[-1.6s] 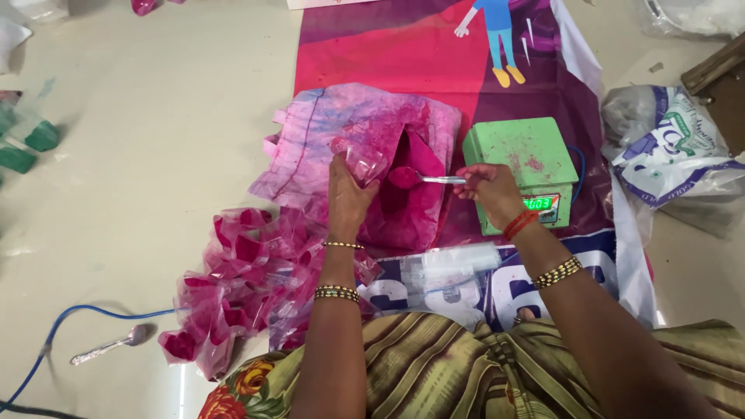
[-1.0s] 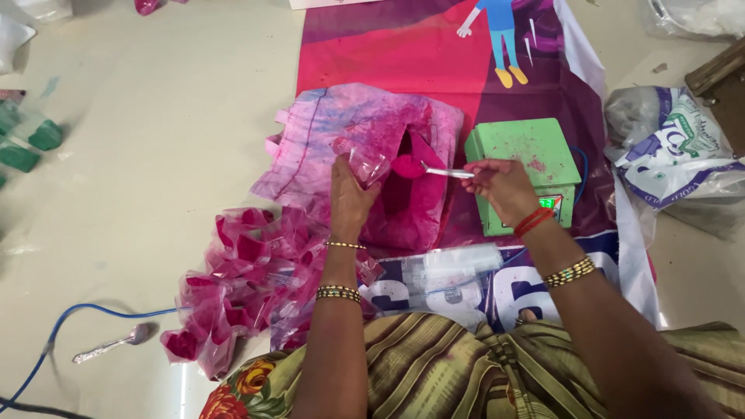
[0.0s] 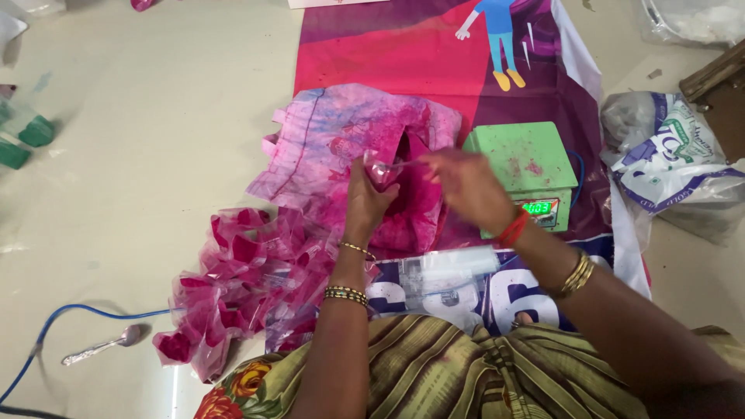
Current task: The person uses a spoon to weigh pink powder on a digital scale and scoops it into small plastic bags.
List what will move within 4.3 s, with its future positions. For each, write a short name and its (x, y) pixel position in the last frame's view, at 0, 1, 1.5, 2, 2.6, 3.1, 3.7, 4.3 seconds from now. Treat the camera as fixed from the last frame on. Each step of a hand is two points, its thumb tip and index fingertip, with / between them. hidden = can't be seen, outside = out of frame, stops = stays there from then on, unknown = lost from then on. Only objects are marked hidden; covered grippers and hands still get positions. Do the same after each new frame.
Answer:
metal spoon: (407, 164) (419, 201) stops
small clear plastic bag: (380, 172) (389, 171) (381, 170) (356, 180) (342, 162) (346, 169) (368, 170) (499, 156)
left hand: (400, 186)/(372, 156) (417, 182)/(381, 145) (378, 174)/(378, 165) (369, 173)/(372, 171) (362, 166)/(360, 161) (365, 163)/(363, 158) (378, 163)/(381, 164) (399, 191)/(397, 179)
right hand: (439, 169)/(423, 159) (405, 162)/(399, 158) (402, 137)/(398, 131) (382, 153)/(381, 141) (384, 143)/(382, 124) (382, 140)/(380, 131) (413, 136)/(408, 130) (522, 117)/(514, 120)

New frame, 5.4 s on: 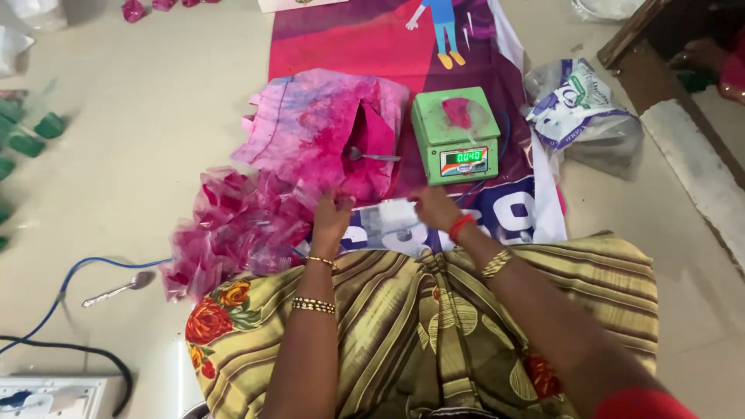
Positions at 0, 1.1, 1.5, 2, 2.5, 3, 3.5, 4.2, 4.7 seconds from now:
small clear plastic bag: hidden (374, 208) (381, 217) (387, 218) (390, 219) (389, 217) (388, 220) (393, 196) (383, 198)
left hand: (353, 197)/(349, 197) (366, 212)/(347, 193) (362, 214)/(356, 210) (399, 222)/(390, 211) (400, 229)/(391, 210) (388, 223)/(387, 202) (386, 225)/(386, 199) (388, 222)/(385, 217) (372, 215)/(363, 197)
right hand: (413, 204)/(409, 197) (390, 214)/(386, 204) (399, 219)/(397, 210) (392, 212)/(399, 216) (389, 214)/(392, 217) (390, 218)/(387, 211) (389, 220)/(389, 216) (405, 206)/(395, 186) (397, 211)/(397, 195)

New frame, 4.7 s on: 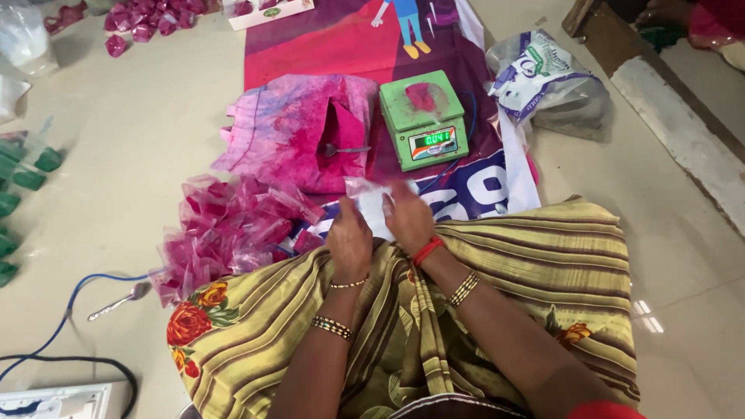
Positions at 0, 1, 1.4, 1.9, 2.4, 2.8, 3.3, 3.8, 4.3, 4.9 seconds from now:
metal spoon: (347, 150) (347, 150) (347, 150) (347, 150) (347, 150) (347, 150) (347, 150) (349, 165) (343, 150) (335, 132)
small clear plastic bag: (368, 194) (383, 206) (359, 184) (360, 194) (374, 208) (369, 202) (349, 185) (307, 183) (302, 185) (297, 182)
left hand: (358, 211)/(348, 195) (391, 220)/(369, 176) (378, 207)/(356, 190) (379, 208)/(357, 187) (387, 220)/(371, 192) (389, 218)/(352, 178) (369, 201)/(335, 179) (339, 189)/(296, 182) (336, 187)/(299, 181) (333, 186)/(286, 188)
right hand: (383, 205)/(381, 190) (393, 197)/(395, 203) (391, 151)/(388, 155) (360, 195)/(348, 176) (376, 218)/(369, 213) (367, 208)/(356, 189) (359, 160)/(352, 152) (359, 165)/(369, 156) (356, 155)/(349, 146) (352, 135)/(338, 126)

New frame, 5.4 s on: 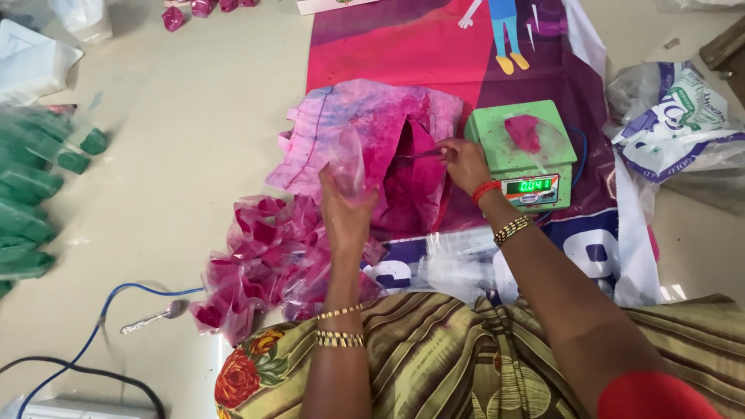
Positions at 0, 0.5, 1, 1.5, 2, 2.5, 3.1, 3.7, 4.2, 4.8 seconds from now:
metal spoon: (424, 155) (420, 183) (424, 178) (439, 156) (450, 133) (446, 137) (412, 147) (419, 159) (425, 183) (446, 138)
small clear plastic bag: (347, 166) (356, 154) (363, 161) (369, 158) (380, 163) (392, 158) (390, 152) (369, 147) stops
left hand: (376, 187)/(332, 162) (376, 179)/(336, 149) (378, 189)/(344, 156) (377, 188)/(354, 156) (379, 193)/(357, 154) (384, 184)/(363, 147) (398, 173)/(368, 139) (384, 169)/(349, 138) stops
right hand: (444, 153)/(433, 146) (442, 176)/(435, 175) (459, 176)/(453, 174) (479, 156)/(474, 153) (499, 124)/(493, 127) (493, 124)/(484, 125) (436, 148)/(420, 139) (454, 152)/(442, 145) (454, 174)/(443, 172) (503, 130)/(490, 128)

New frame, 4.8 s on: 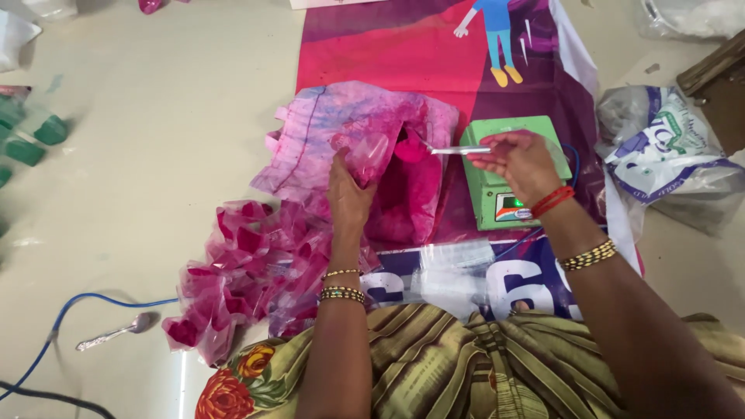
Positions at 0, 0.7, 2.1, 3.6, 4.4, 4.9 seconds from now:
metal spoon: (442, 150) (430, 137) (591, 168) (560, 160) (572, 164) (591, 177)
left hand: (375, 181)/(344, 148) (381, 185)/(350, 145) (404, 174)/(355, 150) (409, 179)/(359, 149) (408, 179)/(356, 150) (404, 175)/(367, 146)
right hand: (498, 146)/(486, 143) (481, 112)/(473, 118) (631, 182)/(627, 173) (591, 172)/(585, 165) (609, 182)/(603, 179) (634, 199)/(628, 197)

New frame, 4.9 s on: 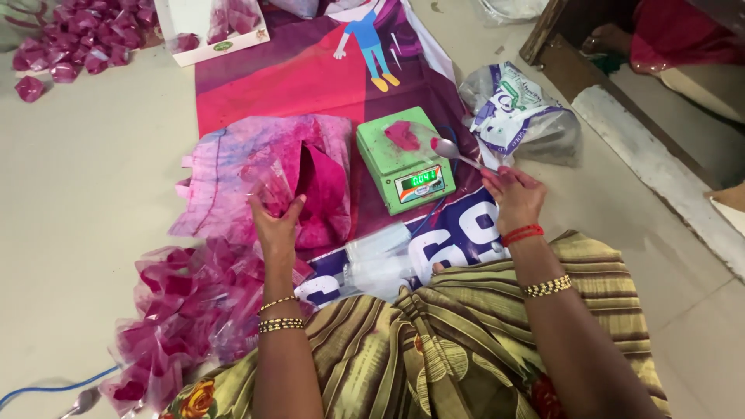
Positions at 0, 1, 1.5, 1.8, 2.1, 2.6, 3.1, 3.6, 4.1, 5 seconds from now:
metal spoon: (466, 159) (330, 203) (325, 207) stops
small clear plastic bag: (406, 136) (406, 136) (406, 136) (406, 136) (406, 136) (406, 136) (406, 136) (406, 136) (397, 128) (309, 264)
small clear plastic bag: (274, 190) (279, 189) (273, 186) (276, 181) (294, 180) (312, 176) (339, 201) (488, 184) (488, 172) (465, 196)
left hand: (305, 198)/(266, 180) (306, 194)/(256, 182) (306, 196)/(262, 176) (309, 210)/(261, 187) (294, 212)/(262, 190) (300, 191)/(294, 182) (321, 199)/(325, 197) (414, 168)/(408, 158) (409, 127)/(402, 125) (305, 251)/(312, 247)
right hand: (504, 169)/(500, 169) (353, 196)/(347, 191) (269, 184)/(270, 176) (278, 173)/(275, 174) (293, 161)/(292, 162) (308, 153)/(314, 147) (348, 185)/(352, 181) (501, 180)/(493, 173) (497, 161)/(492, 160) (480, 175)/(474, 171)

